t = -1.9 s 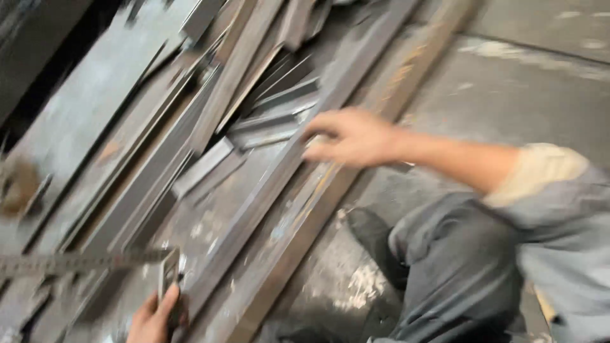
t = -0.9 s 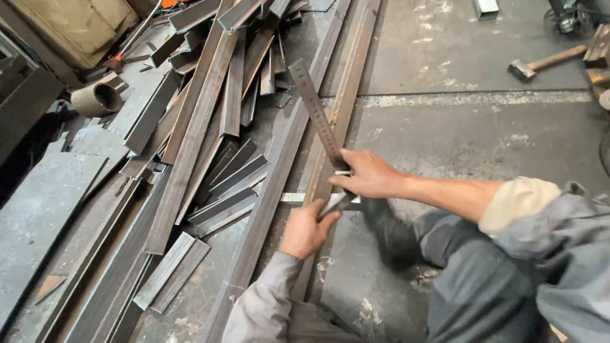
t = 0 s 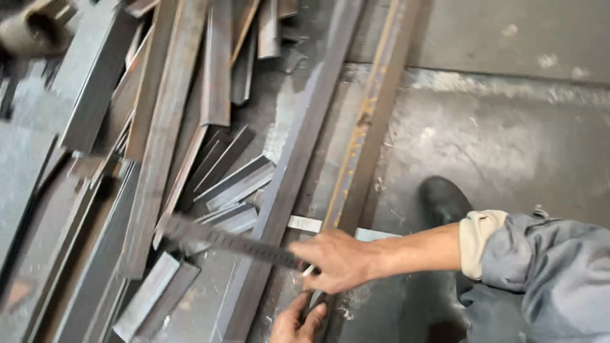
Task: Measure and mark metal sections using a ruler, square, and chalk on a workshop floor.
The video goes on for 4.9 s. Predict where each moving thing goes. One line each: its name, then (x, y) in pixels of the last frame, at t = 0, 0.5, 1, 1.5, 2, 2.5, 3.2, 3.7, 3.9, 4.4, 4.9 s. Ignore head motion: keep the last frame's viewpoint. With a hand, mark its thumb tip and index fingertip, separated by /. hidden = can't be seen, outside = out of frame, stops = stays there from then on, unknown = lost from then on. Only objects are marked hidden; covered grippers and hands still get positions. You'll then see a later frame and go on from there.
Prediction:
steel try square: (253, 250) (272, 244) (366, 335) (337, 314) (334, 282) (339, 279) stops
white chalk stick: (309, 271) (291, 226) (299, 252) (306, 279) (296, 227) (303, 233) (302, 251) (302, 251) (301, 250) (302, 251) (308, 260)
left hand: (319, 307)/(312, 289) (337, 323)/(328, 310) outside (284, 300)/(284, 305) (295, 270)/(293, 277) (305, 265)/(299, 271) stops
right hand: (306, 277)/(303, 262) (290, 256)/(294, 246) (374, 330)/(365, 330) (317, 287)/(308, 280) (296, 234)/(298, 232) (301, 238)/(302, 237) (301, 256)/(302, 252) (302, 256)/(302, 253) (301, 256)/(301, 253) (302, 256)/(302, 253) (306, 265)/(305, 262)

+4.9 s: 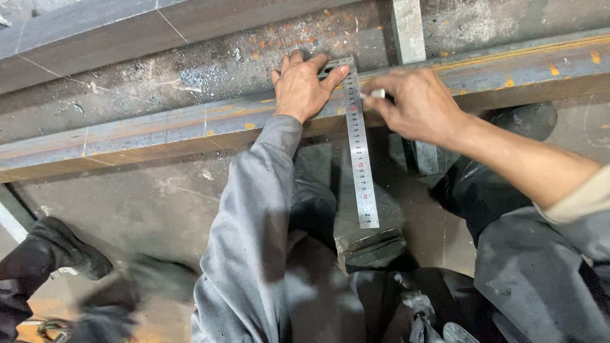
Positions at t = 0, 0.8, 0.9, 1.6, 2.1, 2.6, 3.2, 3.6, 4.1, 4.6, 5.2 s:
steel try square: (357, 133) (349, 53) (362, 74) (361, 85) (352, 75) (352, 78) (359, 83) (360, 83) (356, 54) outside outside
white chalk stick: (375, 94) (405, 120) (399, 121) (375, 94) (381, 85) (403, 134) (367, 135) (420, 86) (483, 2) outside outside
left hand: (348, 73)/(327, 60) (334, 103)/(311, 132) (349, 131)/(329, 152) (331, 158)/(319, 148) (320, 144)/(319, 135) (319, 144)/(321, 139) (317, 144)/(318, 137) (318, 146)/(317, 138) (312, 130)/(314, 121) (299, 31)/(297, 22) (283, 12)/(275, 7)
right hand: (365, 98)/(367, 89) (385, 152)/(380, 101) (379, 148)/(376, 109) (359, 104)/(364, 97) (364, 92)/(371, 82) (402, 135)/(406, 133) (371, 143)/(382, 137) (425, 94)/(434, 92) (486, 4)/outside outside outside

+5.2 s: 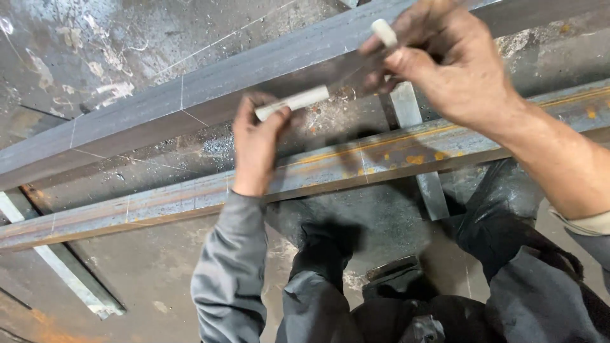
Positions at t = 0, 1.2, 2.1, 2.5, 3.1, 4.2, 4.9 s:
steel try square: (345, 72) (343, 91) (342, 88) (342, 88) (343, 87) (344, 83) (355, 38)
white chalk stick: (386, 35) outside outside outside outside (407, 39) (383, 45)
left hand: (285, 107)/(279, 101) (320, 21)/(305, 9) (319, 19)/(302, 6) (320, 18)/(303, 6) (321, 18)/(303, 4) (316, 15)/outside (334, 118)/(319, 130)
right hand: (394, 48)/(395, 37) (368, 24)/outside outside outside (343, 2)/outside (394, 59)/(394, 58) (354, 64)/(359, 51)

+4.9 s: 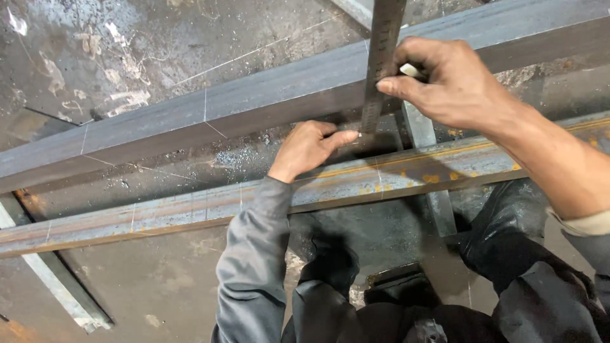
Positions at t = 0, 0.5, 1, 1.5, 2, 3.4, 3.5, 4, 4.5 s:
steel try square: (379, 62) (360, 52) (356, 53) (361, 58) (357, 58) (346, 79) (333, 82) (431, 159) hidden
white chalk stick: (411, 71) (392, 40) (413, 93) (386, 102) (380, 105) (566, 52) (599, 68) hidden hidden
left hand: (353, 135)/(335, 145) (327, 122)/(328, 117) (324, 117)/(324, 110) (325, 116)/(325, 110) (324, 116)/(326, 110) (316, 148)/(317, 142) (313, 156)/(314, 149) (410, 291)/(408, 246) outside
right hand: (382, 87)/(386, 75) (369, 53)/(378, 49) (409, 87)/(414, 98) (392, 105)/(395, 104) (386, 113)/(391, 106) (583, 77)/(573, 66) (607, 88)/(596, 77) outside outside

